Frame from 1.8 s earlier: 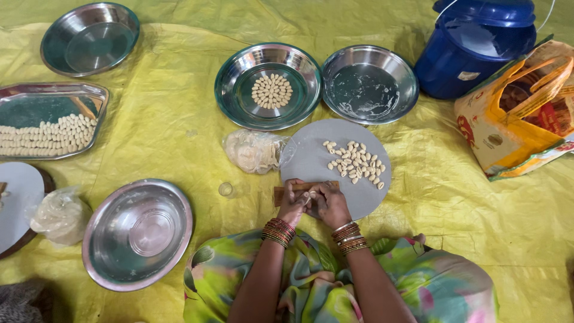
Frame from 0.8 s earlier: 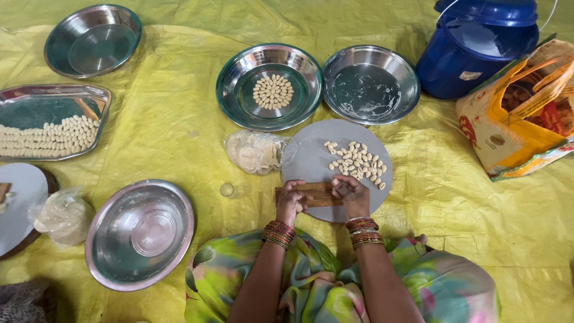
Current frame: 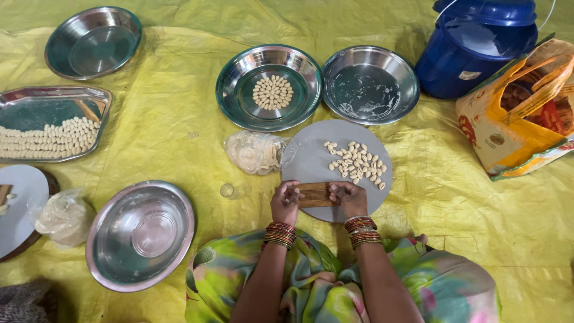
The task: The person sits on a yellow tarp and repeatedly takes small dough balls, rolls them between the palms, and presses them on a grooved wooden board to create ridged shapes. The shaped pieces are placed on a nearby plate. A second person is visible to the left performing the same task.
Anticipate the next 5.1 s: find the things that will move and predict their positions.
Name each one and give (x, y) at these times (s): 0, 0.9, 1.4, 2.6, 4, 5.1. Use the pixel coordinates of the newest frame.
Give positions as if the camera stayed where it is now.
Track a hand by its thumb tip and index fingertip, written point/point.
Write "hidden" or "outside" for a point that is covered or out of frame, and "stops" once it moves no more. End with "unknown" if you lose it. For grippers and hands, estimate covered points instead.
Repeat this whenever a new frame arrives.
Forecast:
small dough piece: hidden hidden hidden hidden (330, 192) (342, 192)
left hand: (298, 190)/(298, 183) (286, 199)/(287, 186) (274, 196)/(278, 195) (294, 190)/(290, 197) stops
right hand: (333, 186)/(331, 184) (337, 184)/(334, 184) (339, 182)/(336, 181) (322, 194)/(322, 192) (332, 193)/(334, 192) (350, 191)/(341, 191)

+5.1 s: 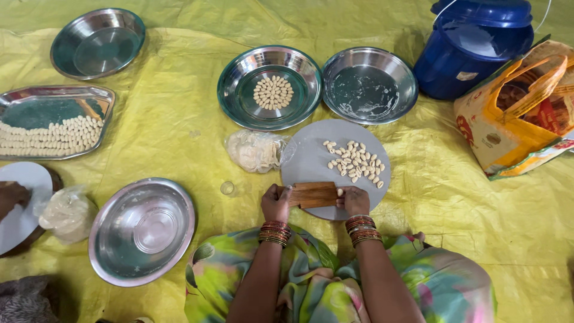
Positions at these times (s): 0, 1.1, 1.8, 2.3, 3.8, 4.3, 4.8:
small dough piece: hidden hidden hidden (311, 192) (332, 183) hidden hidden
left hand: (289, 186)/(286, 195) (292, 182)/(288, 180) (305, 191)/(313, 192) (309, 192)/(306, 180) (281, 188)/(275, 197) (293, 187)/(287, 195) (291, 187)/(287, 192)
right hand: (349, 190)/(339, 190) (310, 205)/(311, 190) (310, 202)/(307, 195) (310, 193)/(307, 191) (332, 182)/(327, 187) (325, 189)/(323, 186) (318, 190)/(321, 188)

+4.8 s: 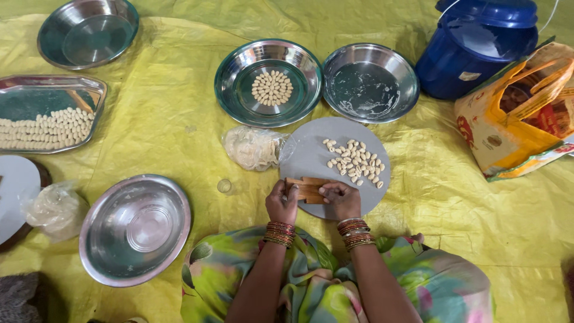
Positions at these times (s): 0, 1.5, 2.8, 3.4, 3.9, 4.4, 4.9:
small dough piece: hidden (333, 191) (332, 190) (371, 179) hidden hidden hidden
left hand: (294, 187)/(290, 191) (295, 187)/(289, 191) (290, 186)/(281, 197) (274, 188)/(264, 189) (301, 192)/(304, 185) (305, 194)/(309, 184) (309, 190)/(301, 175)
right hand: (321, 190)/(323, 188) (335, 190)/(339, 191) (332, 191)/(338, 192) (373, 181)/(376, 175) (308, 203)/(306, 189) (309, 202)/(309, 191) (317, 196)/(312, 191)

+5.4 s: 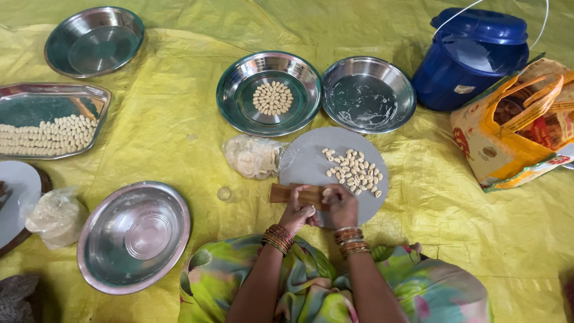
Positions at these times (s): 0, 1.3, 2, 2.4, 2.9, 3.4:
small dough piece: (327, 192) (334, 193) (323, 197) (316, 199) (319, 198) (323, 198)
left hand: (314, 210)/(310, 187) (289, 195)/(277, 195) (302, 197)/(290, 194) stops
right hand: (329, 193)/(327, 188) (336, 192)/(334, 192) (319, 194)/(319, 192) (315, 199)/(317, 193) (318, 197)/(320, 194) (324, 198)/(326, 195)

